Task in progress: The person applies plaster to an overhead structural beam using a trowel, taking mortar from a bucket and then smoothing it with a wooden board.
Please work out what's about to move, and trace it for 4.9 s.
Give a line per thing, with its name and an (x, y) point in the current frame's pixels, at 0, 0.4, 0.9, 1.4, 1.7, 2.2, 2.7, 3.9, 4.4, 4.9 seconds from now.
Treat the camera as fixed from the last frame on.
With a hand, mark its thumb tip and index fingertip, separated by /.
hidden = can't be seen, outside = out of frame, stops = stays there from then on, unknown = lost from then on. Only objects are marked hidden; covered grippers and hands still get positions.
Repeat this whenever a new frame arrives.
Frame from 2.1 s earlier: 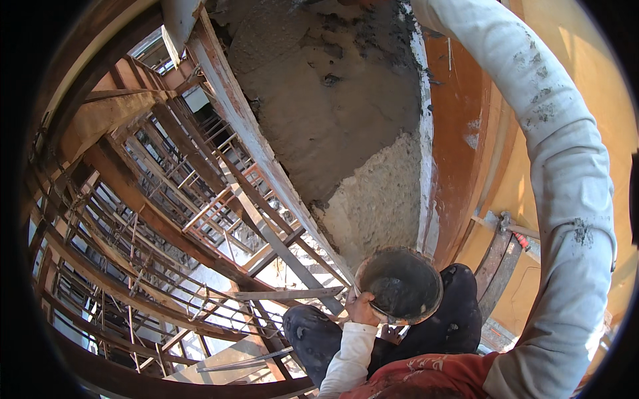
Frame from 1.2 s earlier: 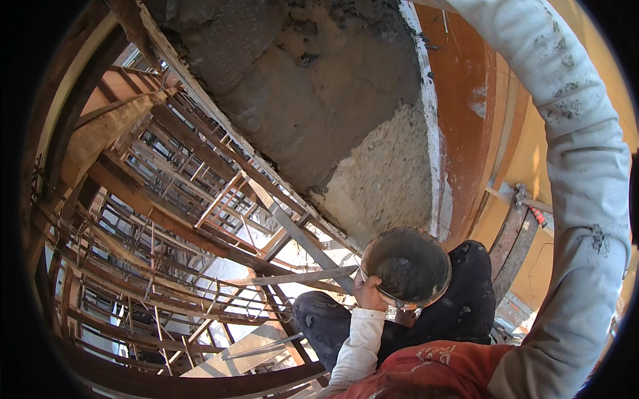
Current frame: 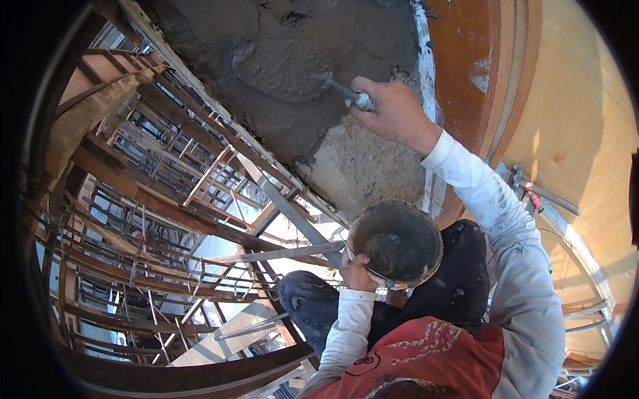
mortar bucket: (395, 244) (395, 247) (392, 248) (395, 245) (395, 246) (392, 245) (400, 242) (386, 242) (369, 248) (361, 253)
wooden-handled trowel: (302, 75) (319, 146) (319, 157) (324, 95) (337, 168) (405, 165) (410, 260) (393, 261) (523, 307) (396, 225)
left hand: (366, 259)/(361, 234) (367, 260)/(360, 235) (366, 260)/(359, 237) (366, 260)/(359, 237) (370, 260)/(363, 237) (368, 258)/(361, 238) (374, 257)/(370, 231) (357, 261)/(351, 236) (345, 265)/(338, 250) (342, 268)/(333, 253)
right hand: (352, 107)/(353, 89) (353, 177)/(352, 162) (353, 184)/(352, 171) (362, 128)/(361, 115) (371, 184)/(367, 171) (425, 195)/(424, 179) (419, 282)/(421, 276) (418, 288)/(395, 283) (448, 262)/(490, 250) (398, 263)/(402, 252)

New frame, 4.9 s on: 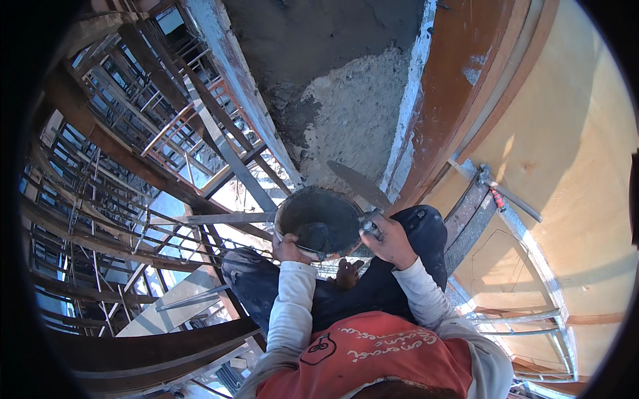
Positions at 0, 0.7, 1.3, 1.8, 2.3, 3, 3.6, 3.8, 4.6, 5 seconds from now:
mortar bucket: (318, 223) (325, 222) (346, 223) (346, 218) (341, 218) (328, 220) (339, 221) (336, 227) (341, 225) (341, 223)
wooden-handled trowel: (363, 195) (310, 61) (358, 230) (353, 229) (359, 227) (338, 203) (328, 130) (341, 68) (317, 115) (313, 124)
left hand: (297, 237)/(289, 220) (299, 234)/(289, 216) (316, 233)/(314, 209) (325, 232)/(324, 204) (310, 231)/(306, 206) (301, 233)/(295, 217) (311, 231)/(304, 215) (310, 232)/(302, 217) (315, 232)/(309, 216) (315, 231)/(310, 214)
right hand: (361, 235)/(366, 225) (370, 70)/(364, 50) (376, 256)/(375, 245) (367, 253)/(368, 248) (392, 264)/(362, 254) (328, 252)/(327, 226) (354, 157)/(360, 141) (370, 96)/(374, 83) (341, 146)/(348, 138) (337, 150)/(345, 143)

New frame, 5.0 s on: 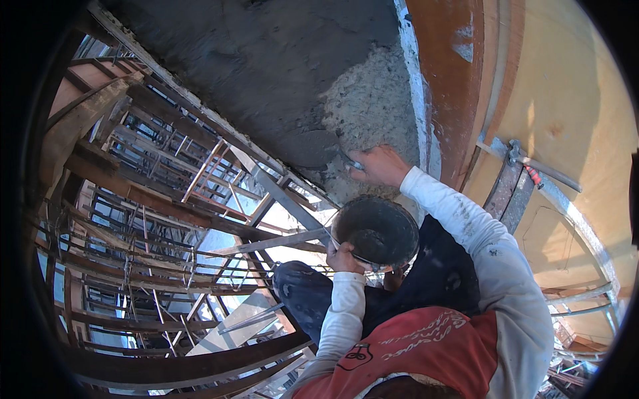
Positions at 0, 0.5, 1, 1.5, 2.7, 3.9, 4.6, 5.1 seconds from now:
mortar bucket: (374, 233) (374, 234) (374, 234) (376, 230) (391, 230) (363, 225) stops
wooden-handled trowel: (319, 150) (322, 158) (303, 98) (351, 141) (396, 249) (364, 218) (355, 161) (304, 128)
left hand: (351, 246)/(344, 231) (351, 247)/(341, 229) (351, 246)/(342, 229) (349, 245)/(341, 226) (377, 245)/(373, 213) (336, 248)/(329, 229) stops
right hand: (349, 169)/(356, 159) (351, 176)/(357, 166) (347, 113)/(351, 99) (369, 168)/(372, 156) (404, 268)/(405, 267) (350, 237)/(362, 215) (401, 174)/(393, 163) (361, 119)/(341, 102)

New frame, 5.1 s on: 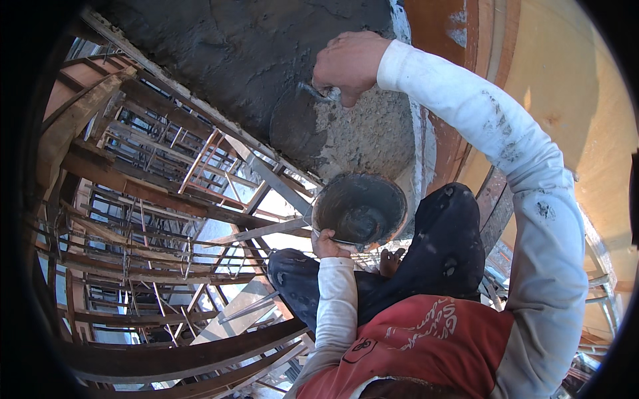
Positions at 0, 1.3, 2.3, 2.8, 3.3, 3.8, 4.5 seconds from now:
mortar bucket: (359, 211) (362, 210) (385, 204) (376, 211) (367, 215) stops
wooden-handled trowel: (298, 112) (288, 102) (385, 230) (387, 215) (350, 188) (378, 170) (248, 13)
left hand: (331, 232)/(323, 214) (333, 231)/(325, 215) (361, 220)/(354, 197) (346, 230)/(339, 211) (340, 233)/(333, 218) (345, 229)/(336, 215) (345, 230)/(336, 216)
right hand: (355, 102)/(335, 85) (342, 100)/(329, 83) (401, 255)/(407, 248) (417, 249)/(397, 238) (339, 233)/(343, 219) (410, 192)/(409, 181) (306, 42)/(316, 25)

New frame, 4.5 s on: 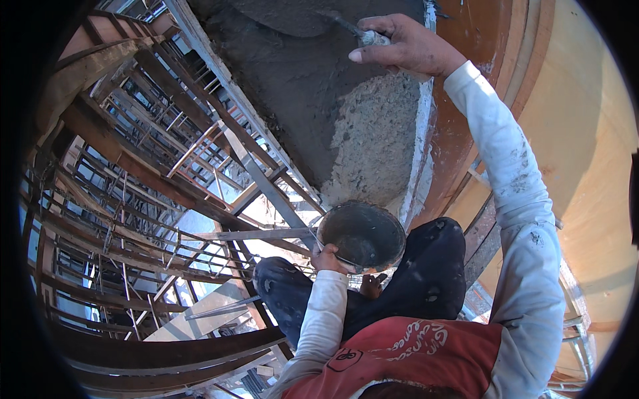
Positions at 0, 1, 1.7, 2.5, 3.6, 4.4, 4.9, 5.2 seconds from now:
mortar bucket: (361, 236) (362, 238) (367, 237) (372, 234) (391, 218) (395, 207) (414, 216) (405, 215)
wooden-handled trowel: (305, 14) (312, 94) (341, 147) outside (410, 219) (399, 223) (395, 238) (393, 225)
left hand: (335, 248)/(327, 232) (335, 247)/(330, 233) (339, 245)/(333, 228) (346, 243)/(340, 229) (359, 232)/(357, 207) (362, 212)/(364, 181) (393, 223)/(414, 199) (365, 223)/(372, 191)
right hand: (354, 60)/(362, 45) (340, 139)/(348, 135) (373, 168)/(375, 155) outside (425, 252)/(424, 235) (418, 250)/(419, 236) (392, 259)/(394, 252) (400, 253)/(387, 250)

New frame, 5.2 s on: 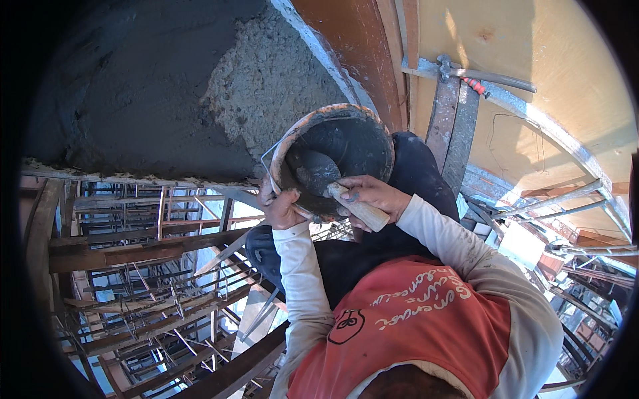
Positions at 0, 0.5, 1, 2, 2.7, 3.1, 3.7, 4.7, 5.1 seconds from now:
mortar bucket: (332, 162) (311, 176) (326, 177) (338, 159) (336, 144) (332, 150) (328, 150) (331, 147) (336, 159)
wooden-handled trowel: (323, 180) (323, 76) (144, 169) (336, 171) (360, 185) (367, 162) (342, 147) (350, 161) (353, 173)
left hand: (295, 192)/(286, 158) (291, 205)/(284, 184) (295, 200)/(282, 184) (302, 187)/(292, 157) (310, 169)/(295, 144) (310, 164)/(296, 140) (304, 180)/(289, 151) (313, 181)/(303, 154) (305, 195)/(298, 160)
right hand: (343, 204)/(334, 205) (345, 234)/(317, 150) (186, 225)/(162, 195) (384, 200)/(368, 182) (384, 227)/(381, 203) (406, 188)/(391, 164) (382, 178)/(368, 158) (363, 184)/(365, 169) (377, 177)/(366, 182)

